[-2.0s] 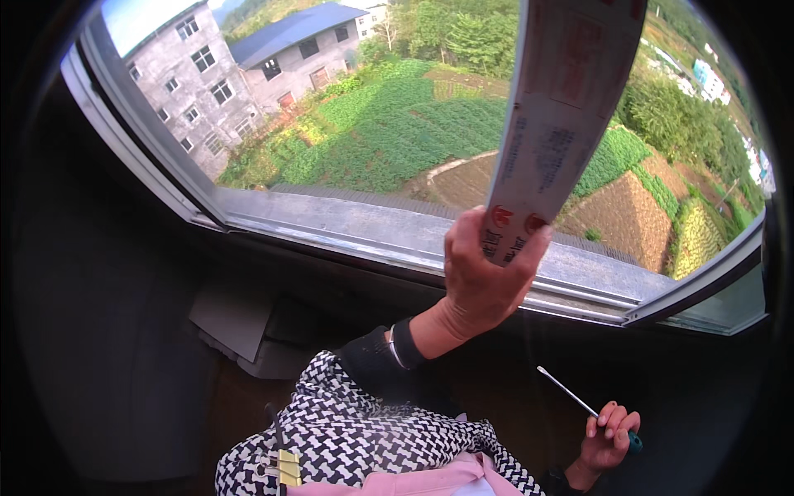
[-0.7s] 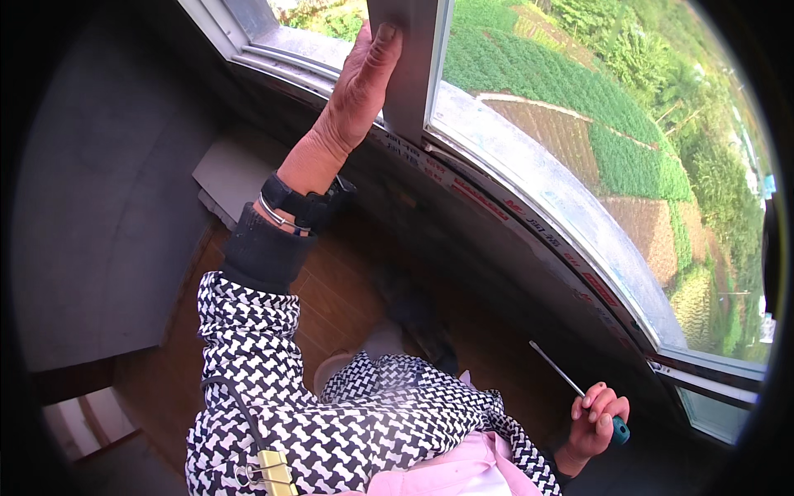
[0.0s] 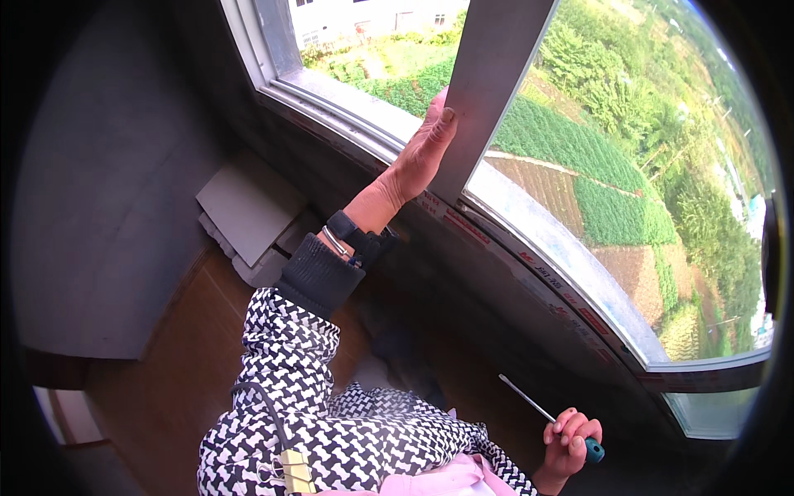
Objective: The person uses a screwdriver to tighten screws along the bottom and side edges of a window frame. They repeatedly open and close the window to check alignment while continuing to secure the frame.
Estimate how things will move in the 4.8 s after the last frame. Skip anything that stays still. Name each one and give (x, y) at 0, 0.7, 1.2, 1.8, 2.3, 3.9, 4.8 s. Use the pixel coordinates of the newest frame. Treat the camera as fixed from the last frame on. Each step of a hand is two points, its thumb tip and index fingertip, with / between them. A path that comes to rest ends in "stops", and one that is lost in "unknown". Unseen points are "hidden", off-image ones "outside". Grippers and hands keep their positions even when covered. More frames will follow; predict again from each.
green-handled screwdriver: (556, 423) (536, 372) (488, 255) (457, 174) (526, 234) (564, 218) (481, 208)
aluminium-framed sliding window sash: (620, 186) (676, 169) stops
left hand: (454, 108)/(460, 81) (459, 130)/(465, 109) (381, 160)/(385, 148) (372, 154)/(387, 137) (315, 121)/(332, 116) (307, 138)/(330, 135) (430, 233)/(536, 191)
right hand: (578, 435)/(574, 439) (555, 398)/(554, 401) (474, 243)/(481, 257) (454, 165)/(464, 182) (512, 230)/(524, 251) (552, 206)/(555, 214) (465, 181)/(470, 204)

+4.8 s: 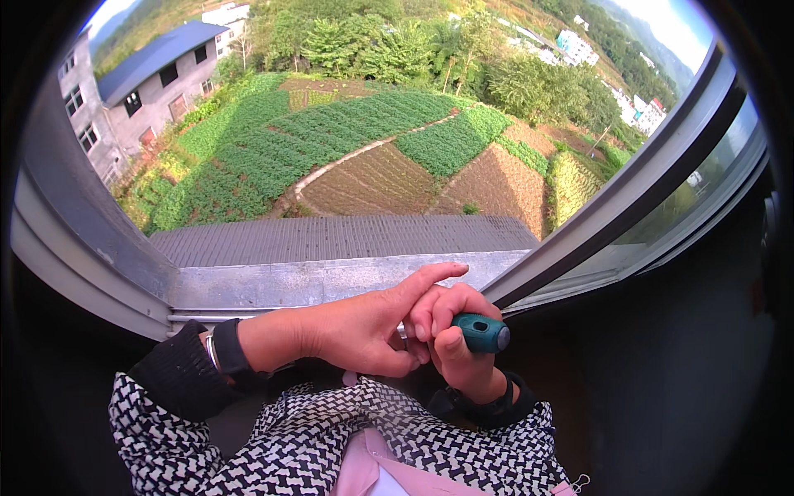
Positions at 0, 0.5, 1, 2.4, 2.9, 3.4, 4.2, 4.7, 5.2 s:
green-handled screwdriver: (440, 331) (456, 337) (513, 208) (552, 264) (522, 241) (528, 276) (495, 244) (471, 307) (496, 281)
aluminium-framed sliding window sash: (664, 211) (664, 211) (666, 220) (663, 262) (666, 265) (669, 266) (667, 267) (672, 273) (671, 275)
left hand: (418, 371)/(453, 269) (455, 379)/(508, 289) (544, 208)/(526, 226) (562, 276)/(553, 268) (538, 266)/(516, 252) (535, 292)/(524, 276) (505, 267)/(492, 255) (476, 310)/(473, 298) (506, 290)/(501, 282)
right hand: (439, 345)/(432, 336) (419, 383)/(479, 320) (485, 337)/(528, 318) (470, 390)/(504, 367) (469, 385)/(500, 361) (468, 386)/(498, 362) (469, 388)/(498, 362) (469, 387)/(497, 361) (469, 399)/(497, 374)

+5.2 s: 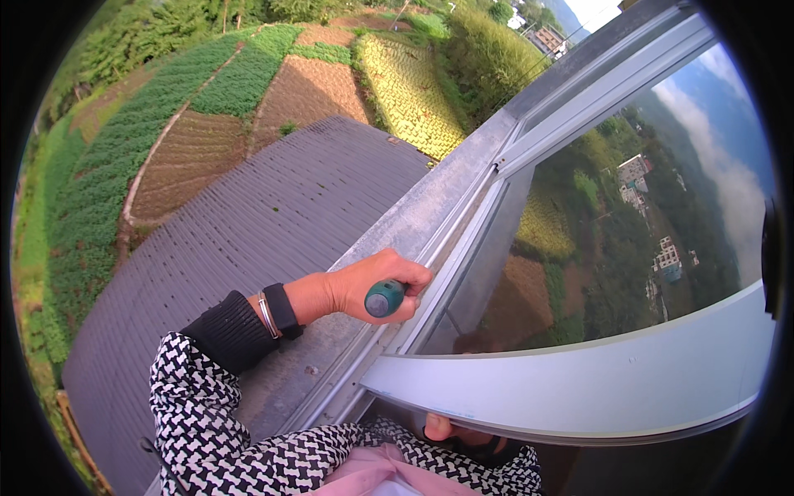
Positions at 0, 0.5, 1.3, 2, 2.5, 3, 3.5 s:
green-handled screwdriver: (391, 298) (359, 305) (326, 400) (283, 437) (292, 412) (308, 446) (299, 399)
left hand: (408, 302)/(398, 298) (386, 319)/(368, 310) (340, 405)/(334, 393) (313, 458)/(296, 441) (325, 430)/(302, 414) (329, 468)/(311, 450) (330, 427)/(298, 408)
right hand: (433, 405)/(447, 383) (434, 402)/(447, 381) (424, 393)/(425, 370) (422, 391)/(429, 366) (430, 393)/(435, 363) stops

